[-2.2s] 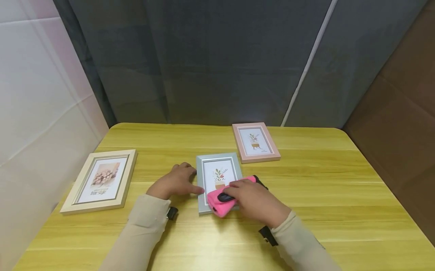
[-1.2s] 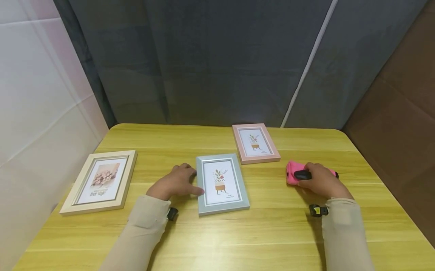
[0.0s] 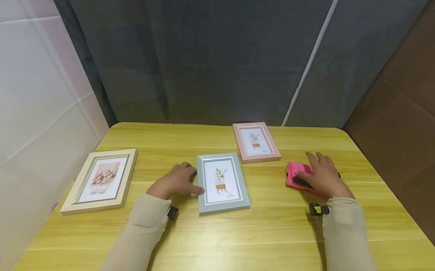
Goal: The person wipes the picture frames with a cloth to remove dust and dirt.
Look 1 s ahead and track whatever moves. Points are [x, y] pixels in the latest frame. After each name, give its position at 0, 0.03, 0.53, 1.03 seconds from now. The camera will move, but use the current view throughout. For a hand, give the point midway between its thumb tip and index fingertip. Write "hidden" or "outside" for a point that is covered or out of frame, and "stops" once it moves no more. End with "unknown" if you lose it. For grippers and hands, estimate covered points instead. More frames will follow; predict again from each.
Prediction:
light blue picture frame: [222, 181] [222, 181] [222, 181] [211, 179]
left hand: [191, 181] [191, 181] [195, 183] [189, 192]

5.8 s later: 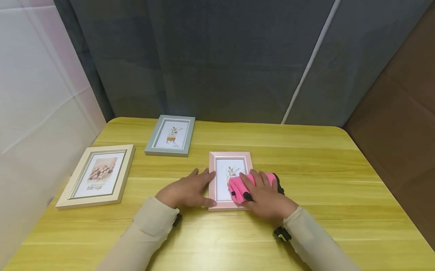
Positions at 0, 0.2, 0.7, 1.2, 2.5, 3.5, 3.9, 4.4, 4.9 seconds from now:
pink cloth with black trim: [254, 187] [252, 176] [250, 165] [256, 195] [254, 184] [252, 171] [254, 176] [251, 163] [252, 164]
right hand: [231, 186] [229, 176] [228, 167] [233, 195] [232, 189] [232, 178] [238, 192] [233, 178] [234, 179]

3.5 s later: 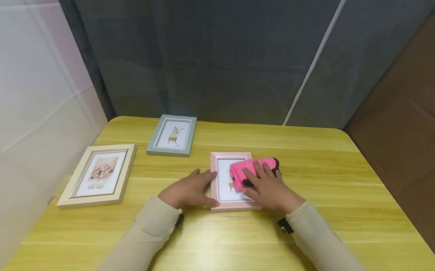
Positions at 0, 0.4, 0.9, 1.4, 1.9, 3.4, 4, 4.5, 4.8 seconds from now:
pink cloth with black trim: [254, 172] [255, 177] [252, 164] [254, 165] [258, 183] [257, 183] [253, 163] [253, 171] [255, 180]
right hand: [233, 178] [239, 192] [235, 178] [235, 179] [237, 201] [241, 194] [236, 178] [238, 183] [239, 190]

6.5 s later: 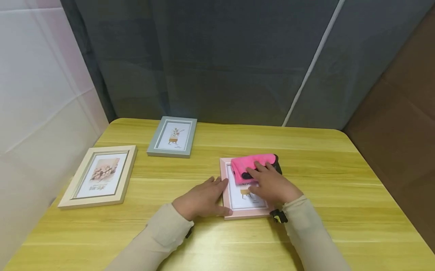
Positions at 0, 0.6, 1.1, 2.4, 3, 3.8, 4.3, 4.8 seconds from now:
pink cloth with black trim: [255, 168] [253, 154] [248, 160] [248, 160] [241, 161] [232, 162] [248, 160] [249, 161]
right hand: [238, 177] [243, 155] [231, 168] [228, 166] [226, 167] [214, 168] [232, 166] [232, 165]

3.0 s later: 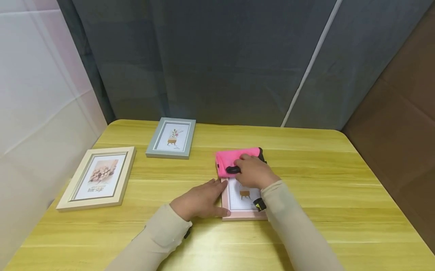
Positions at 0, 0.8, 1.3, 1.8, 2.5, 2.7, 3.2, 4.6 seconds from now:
pink cloth with black trim: [239, 162] [230, 162] [246, 161] [248, 161] [240, 156] [237, 158] [239, 171] [240, 161]
pink picture frame: [246, 188] [246, 188] [246, 188] [246, 188] [242, 178] stops
right hand: [225, 168] [213, 169] [231, 167] [231, 166] [222, 163] [219, 165] [222, 183] [222, 171]

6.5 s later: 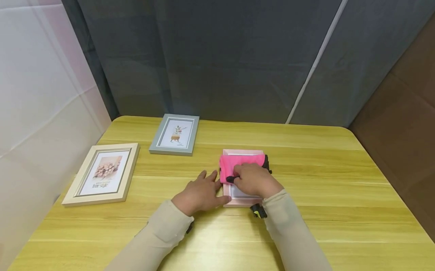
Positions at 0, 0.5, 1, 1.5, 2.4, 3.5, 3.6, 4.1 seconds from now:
pink cloth with black trim: [244, 168] [245, 174] [243, 157] [244, 174] [241, 157] [252, 158] [252, 157] [247, 149]
left hand: [217, 188] [218, 187] [217, 187] [217, 188] [217, 188] [220, 185] [221, 185] [211, 178]
right hand: [226, 179] [226, 182] [225, 169] [226, 180] [227, 170] [240, 163] [242, 161] [244, 152]

